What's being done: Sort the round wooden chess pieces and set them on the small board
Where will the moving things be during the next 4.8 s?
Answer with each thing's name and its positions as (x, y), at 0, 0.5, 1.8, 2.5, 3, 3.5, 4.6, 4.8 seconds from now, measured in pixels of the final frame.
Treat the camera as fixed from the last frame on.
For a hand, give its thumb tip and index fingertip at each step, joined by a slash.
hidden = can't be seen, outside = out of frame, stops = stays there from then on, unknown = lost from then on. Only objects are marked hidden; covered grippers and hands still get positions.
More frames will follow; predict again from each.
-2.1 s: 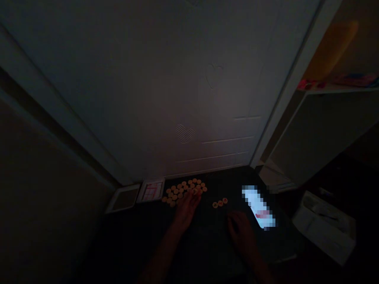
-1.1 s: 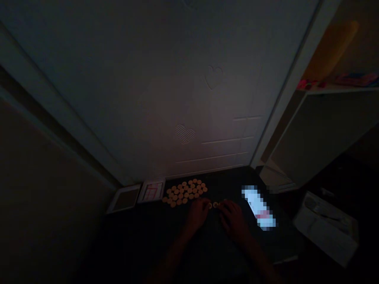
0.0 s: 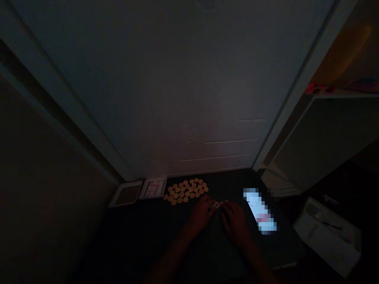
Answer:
round wooden chess piece: hidden hidden (194, 198) (211, 216) stops
round wooden chess piece: hidden hidden hidden (186, 200) (186, 200) (186, 200) (195, 217) (205, 222)
left hand: (215, 208)/(217, 205) (212, 207)/(213, 200) (191, 198)/(194, 198) (211, 216)/(212, 216) (212, 217)/(213, 214) (212, 217)/(214, 213) (196, 221)/(198, 218) (204, 222)/(205, 221)
right hand: (225, 214)/(221, 205) (225, 213)/(222, 205) (228, 212)/(225, 206) (228, 212)/(225, 207) (228, 212)/(225, 208) (229, 212)/(225, 207) (219, 226)/(214, 222) (211, 235)/(206, 227)

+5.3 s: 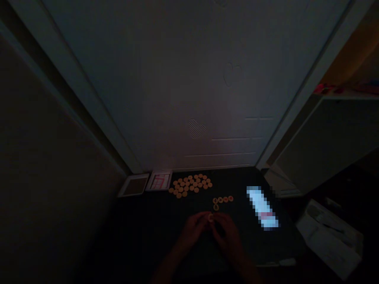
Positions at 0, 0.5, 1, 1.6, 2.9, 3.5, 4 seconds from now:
round wooden chess piece: (179, 195) (179, 195) (179, 199) (179, 204) (177, 198) (190, 204) (209, 218)
left hand: (210, 216)/(213, 215) (202, 212)/(203, 210) (185, 205)/(187, 197) (182, 209)/(184, 203) (173, 201)/(174, 199) (192, 205)/(190, 202) (210, 221)/(209, 216)
right hand: (214, 226)/(211, 218) (219, 222)/(217, 217) (218, 219)/(217, 216) (219, 220)/(217, 215) (221, 220)/(218, 215) (222, 220)/(218, 216) (218, 224)/(214, 218)

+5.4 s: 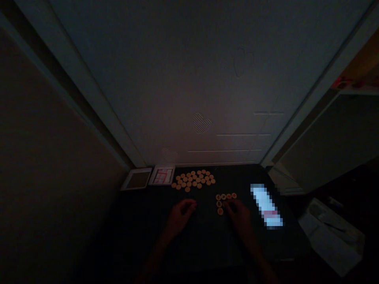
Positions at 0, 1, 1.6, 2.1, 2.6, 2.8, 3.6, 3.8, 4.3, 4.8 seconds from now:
round wooden chess piece: (188, 189) (196, 207) (205, 217) (205, 219) (205, 219) (206, 220) (205, 220) (211, 218) (233, 206) (231, 204)
left hand: (194, 206)/(195, 203) (196, 210)/(196, 204) (208, 223)/(209, 215) (208, 223)/(209, 216) (207, 222)/(208, 217) (207, 221)/(209, 219) (206, 217)/(208, 225) (206, 218)/(208, 228) (206, 219)/(208, 228) (196, 206)/(198, 205)
right hand: (226, 203)/(226, 203) (220, 219)/(217, 215) (211, 226)/(204, 219) (210, 227)/(205, 221) (210, 227)/(206, 220) (210, 226)/(206, 220) (209, 228)/(207, 219) (213, 225)/(211, 220) (233, 209)/(233, 205) (234, 210)/(232, 204)

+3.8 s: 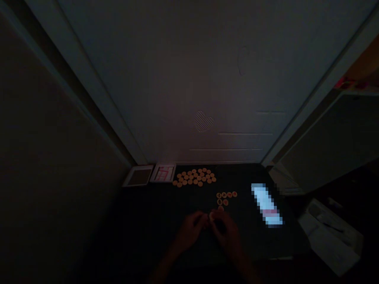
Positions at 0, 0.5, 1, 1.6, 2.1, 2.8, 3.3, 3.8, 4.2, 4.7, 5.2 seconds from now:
round wooden chess piece: (211, 215) (234, 204) stops
round wooden chess piece: (179, 185) (179, 185) (179, 185) (180, 186) (184, 198) (203, 219) (204, 217) (202, 217) (202, 218) (218, 214) (237, 203)
left hand: (207, 215)/(208, 225) (207, 216)/(208, 225) (197, 204)/(199, 202) (183, 195)/(185, 188) (185, 201)/(187, 201) (205, 221)/(205, 219) (204, 219)/(205, 217) (201, 216)/(205, 212) (203, 217)/(206, 213) (203, 217)/(203, 215) (203, 217)/(203, 221)
right hand: (214, 223)/(212, 217) (234, 207)/(234, 203) (235, 208)/(233, 202) (237, 210)/(233, 204) (234, 212)/(230, 206) (206, 225)/(202, 217) (206, 223)/(203, 218) (205, 223)/(202, 216) (205, 223)/(203, 216) (220, 218)/(219, 211) (238, 206)/(237, 201)

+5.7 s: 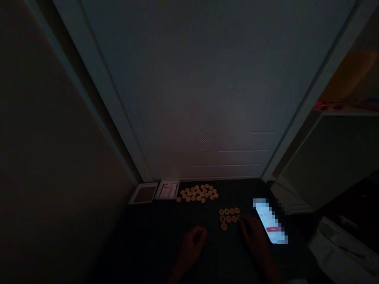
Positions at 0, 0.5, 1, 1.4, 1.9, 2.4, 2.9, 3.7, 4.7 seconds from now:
round wooden chess piece: (216, 196) (216, 196) (219, 197) (217, 200) (210, 234) (208, 234) (221, 237) (226, 234) (226, 234)
round wooden chess piece: (178, 200) (178, 200) (178, 200) (178, 200) (178, 200) (178, 200) (178, 200) (178, 200) (182, 211)
left hand: (207, 231)/(207, 238) (207, 233)/(208, 238) (208, 233)/(208, 239) (207, 233)/(208, 238) (207, 232)/(207, 231) (209, 235)/(209, 233) (207, 234)/(208, 234) (206, 233)/(208, 233) (187, 217)/(189, 210)
right hand: (242, 223)/(241, 218) (228, 204)/(220, 197) (222, 199)/(221, 199) (219, 204)/(215, 198) (211, 236)/(208, 231) (210, 239)/(207, 232) (220, 242)/(219, 236) (227, 240)/(226, 236) (233, 238)/(231, 236)

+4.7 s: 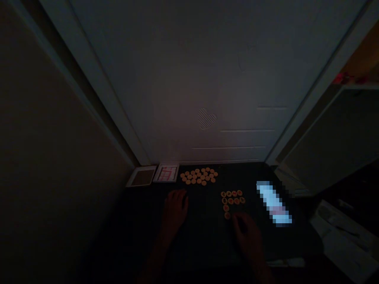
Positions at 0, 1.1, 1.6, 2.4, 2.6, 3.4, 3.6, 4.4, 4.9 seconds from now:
round wooden chess piece: (181, 193) (210, 222) (209, 220) (230, 216) (237, 211) (233, 209) stops
round wooden chess piece: (184, 179) (184, 179) (184, 179) (184, 179) (184, 179) (184, 179) (184, 179) (185, 181) (192, 204)
left hand: (186, 199)/(189, 193) (210, 223)/(209, 222) (206, 218)/(210, 217) (209, 221)/(210, 221) (210, 222)/(211, 222) (211, 221)/(212, 221) (210, 219)/(211, 220) (192, 193)/(189, 183) (194, 208)/(196, 202)
right hand: (235, 219)/(232, 217) (212, 229)/(210, 223) (213, 229)/(210, 222) (232, 220)/(230, 215) (237, 215)/(237, 210) (238, 217)/(233, 208) (239, 217)/(234, 209) (241, 216)/(237, 210) (234, 226)/(229, 220)

